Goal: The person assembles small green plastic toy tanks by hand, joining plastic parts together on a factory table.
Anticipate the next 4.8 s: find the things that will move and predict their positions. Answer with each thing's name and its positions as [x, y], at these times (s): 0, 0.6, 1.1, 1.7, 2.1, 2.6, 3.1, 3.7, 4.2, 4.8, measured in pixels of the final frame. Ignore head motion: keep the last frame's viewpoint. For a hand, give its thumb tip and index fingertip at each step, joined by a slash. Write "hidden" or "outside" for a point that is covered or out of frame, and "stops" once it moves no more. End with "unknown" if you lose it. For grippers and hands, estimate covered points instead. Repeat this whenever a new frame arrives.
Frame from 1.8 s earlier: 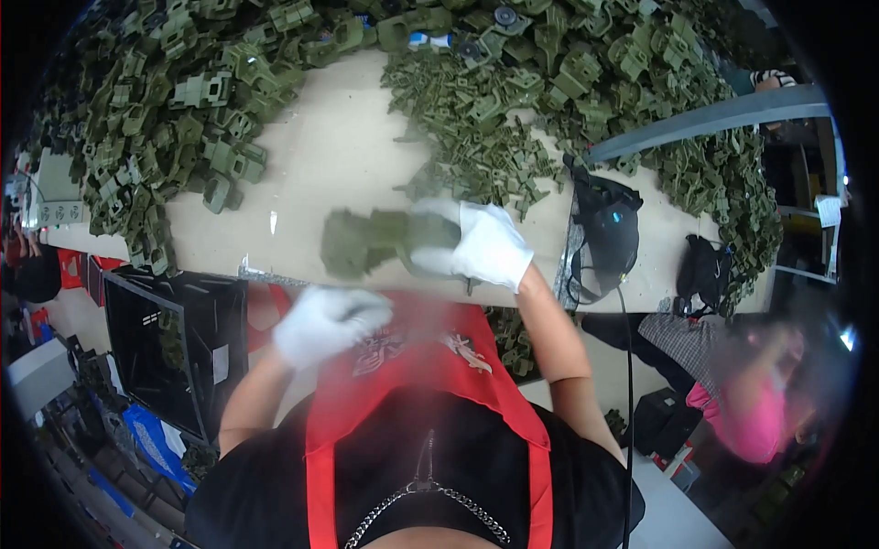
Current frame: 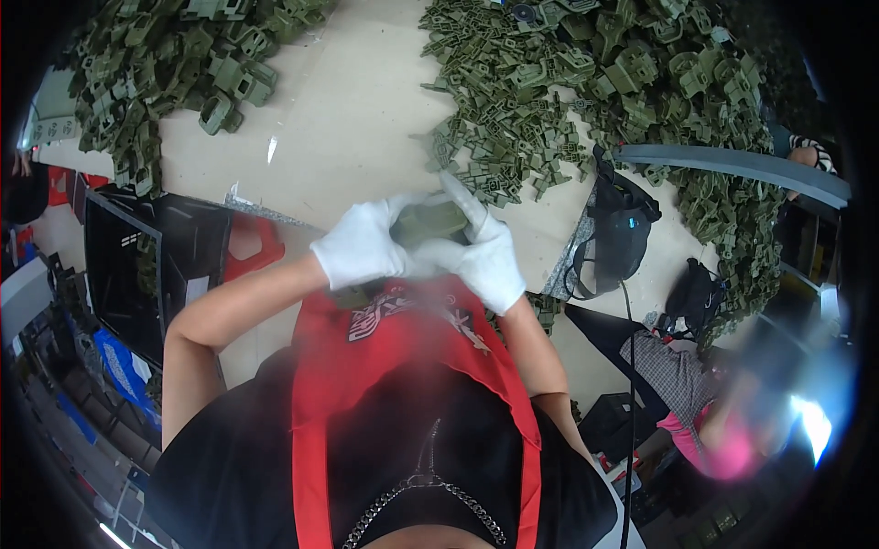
green toy vehicle body: [423, 231] [433, 234] [392, 239] [403, 257] [405, 239] [499, 200] [729, 259] hidden hidden hidden
green toy vehicle body: hidden hidden hidden hidden hidden hidden hidden outside [384, 149] [345, 159]
left hand: [428, 273]/[426, 202] [400, 238]/[391, 165] [398, 285]/[400, 223] [404, 288]/[409, 232] [409, 270]/[409, 227] [487, 209]/[499, 165] [439, 167]/[427, 145] [305, 2]/[269, 22] [383, 179]/[354, 123] [301, 149]/[354, 134]
right hand: [432, 246]/[447, 185] [484, 219]/[484, 191] [411, 238]/[423, 196] [414, 273]/[415, 225] [415, 259]/[424, 212] [504, 241]/[511, 201] [747, 290]/[750, 285] [618, 159]/[633, 148] [394, 177]/[404, 135] [435, 88]/[441, 91]

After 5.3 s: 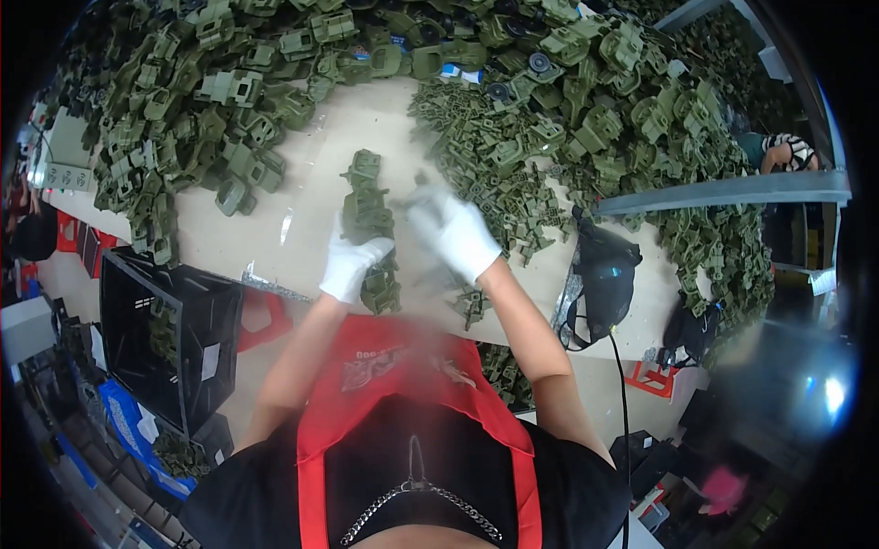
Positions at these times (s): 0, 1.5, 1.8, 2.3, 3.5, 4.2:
green toy vehicle body: [372, 244] [350, 266] [368, 272] [366, 290] [346, 259] [337, 249]
green toy chassis plate: [364, 181] [364, 181] [364, 181] [364, 181] [358, 242] [330, 240]
small green plastic part: hidden [412, 192] [408, 308] [400, 319] hidden hidden
left hand: [388, 240]/[374, 211] [353, 263]/[366, 246] [370, 268]/[371, 248] [388, 306]/[374, 279] [336, 258]/[357, 233] [341, 258]/[360, 219]
right hand: [418, 203]/[422, 193] [407, 218]/[413, 214] [415, 316]/[409, 306] [413, 313]/[412, 311] [388, 246]/[380, 224] [399, 295]/[404, 232]

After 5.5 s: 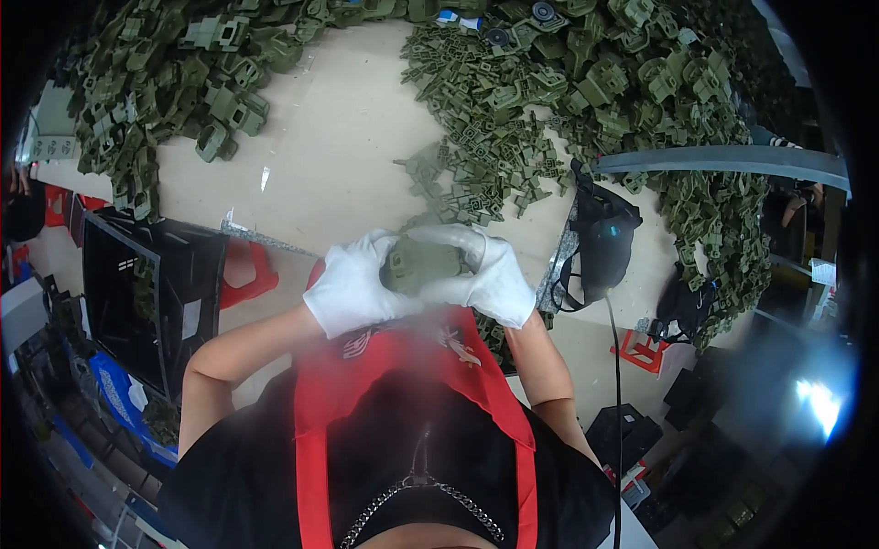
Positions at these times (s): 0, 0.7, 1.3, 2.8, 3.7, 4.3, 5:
green toy vehicle body: [419, 264] [423, 253] [420, 253] [453, 141] [716, 235] hidden hidden
green toy vehicle body: hidden hidden hidden hidden hidden outside [370, 164]
left hand: [423, 305]/[403, 246] [425, 288]/[425, 228] [388, 269]/[385, 208] [423, 228]/[432, 172] [439, 222]/[434, 198] [367, 22]/outside [372, 191]/[346, 152]
right hand: [429, 292]/[423, 235] [429, 275]/[439, 209] [486, 265]/[481, 246] [438, 185]/[465, 136] [735, 246]/[731, 240] [522, 180]/[521, 168] [374, 186]/[383, 161]

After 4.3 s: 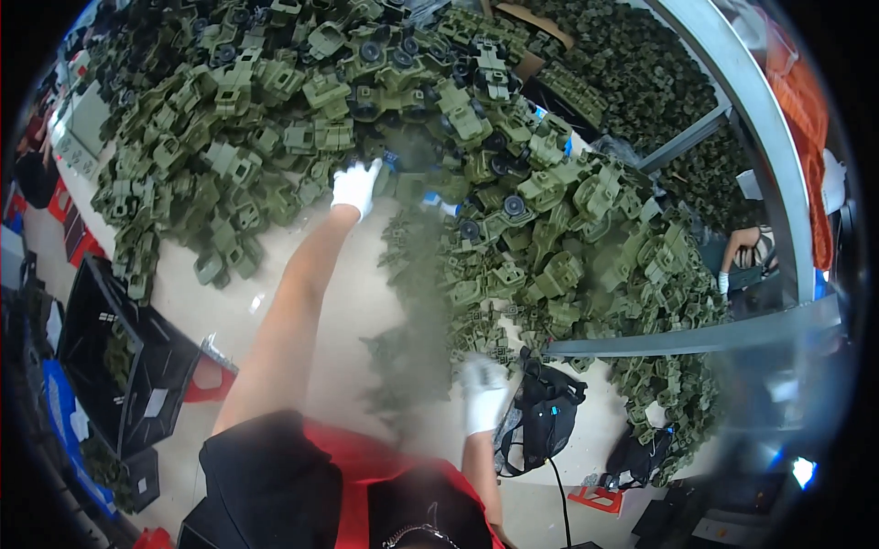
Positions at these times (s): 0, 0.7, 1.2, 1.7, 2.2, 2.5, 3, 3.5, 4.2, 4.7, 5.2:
green toy vehicle body: [368, 154] [343, 329] [284, 325] [296, 322] [339, 378] [340, 377] [331, 372] [323, 377] [307, 368] [294, 395] [256, 365]
small green plastic part: hidden hidden hidden [377, 304] [368, 368] [362, 369] hidden hidden hidden hidden hidden
small green plastic part: hidden hidden hidden hidden hidden hidden hidden [382, 258] [341, 405] [318, 427] hidden
left hand: [366, 188]/[375, 164] [340, 355]/[325, 311] [257, 332]/[312, 322] [305, 322]/[302, 285] [353, 392]/[349, 340] [356, 393]/[345, 352] [354, 391]/[322, 347] [327, 386]/[331, 359] [322, 381]/[323, 361] [310, 412]/[312, 396] [255, 363]/[260, 344]
right hand: [472, 368]/[472, 357] [343, 350]/[355, 327] [385, 255]/[404, 255] [373, 315]/[381, 272] [365, 368]/[381, 345] [362, 373]/[381, 363] [351, 368]/[360, 362] [372, 266]/[393, 264] [348, 410]/[362, 392] [324, 429]/[330, 420] [321, 306]/[342, 299]

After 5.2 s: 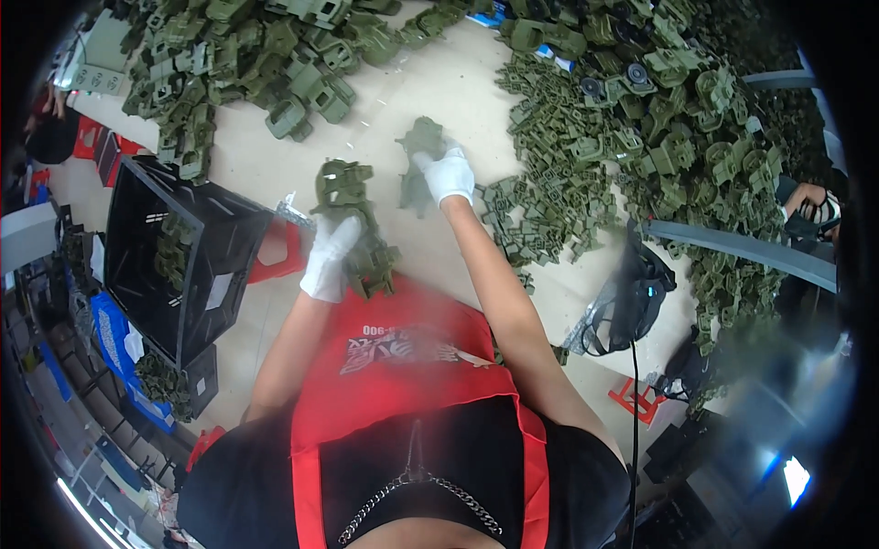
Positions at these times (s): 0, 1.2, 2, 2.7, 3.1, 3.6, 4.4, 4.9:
green toy vehicle body: [354, 224] [466, 227] [504, 323] [494, 303] [484, 296] [470, 288] [482, 272] [571, 260]
green toy chassis plate: [419, 165] [464, 219] hidden hidden hidden hidden hidden hidden
left hand: [356, 221]/[357, 199] [460, 284]/[462, 266] [490, 357]/[493, 284] [488, 340]/[492, 275] [489, 315]/[501, 258] [468, 317]/[466, 264] [480, 294]/[483, 253] [578, 258]/[602, 219]
right hand: [422, 156]/[442, 150] [504, 255]/[518, 223] [503, 351]/[523, 293] [497, 328]/[513, 268] [513, 297]/[522, 255] [480, 311]/[492, 266] [494, 289]/[494, 247] [563, 272]/[569, 250]

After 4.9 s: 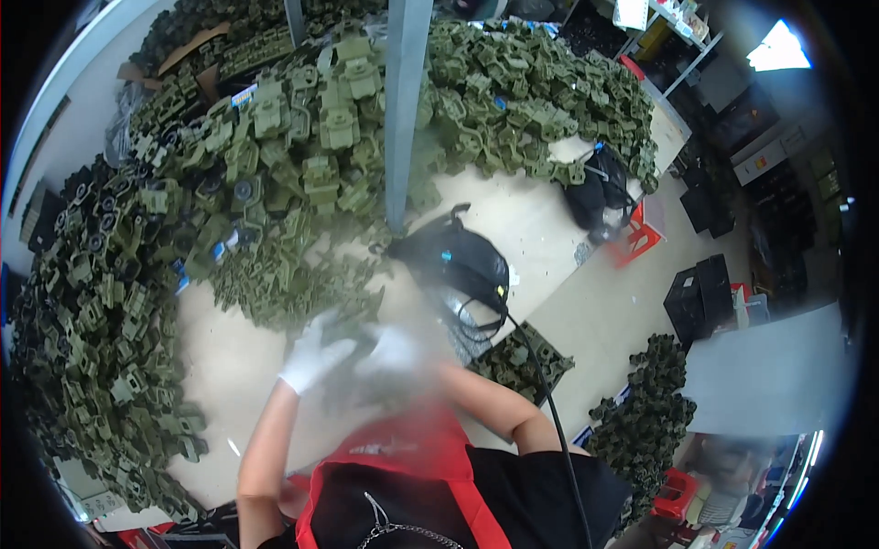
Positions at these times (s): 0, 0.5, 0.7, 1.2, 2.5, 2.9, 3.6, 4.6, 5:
green toy chassis plate: [169, 331] [169, 331] [169, 331] [211, 347] [245, 388] stops
green toy vehicle body: hidden hidden hidden hidden [265, 419] [283, 428] [296, 411] [282, 421] [289, 423]
left hand: [341, 351]/[323, 309] [275, 370]/[251, 369] [192, 376]/[165, 376] [233, 359]/[218, 356] [275, 441]/[258, 407] [256, 444]/[236, 410] [277, 404]/[293, 395] [299, 423]/[264, 400] [310, 425]/[276, 410]
right hand: [360, 361]/[359, 335] [557, 102]/[553, 101] [527, 116]/[527, 111] [283, 348]/[282, 338] [272, 388]/[244, 356] [320, 445]/[290, 415] [297, 346]/[302, 346] [276, 403]/[281, 389] [278, 406]/[283, 399]

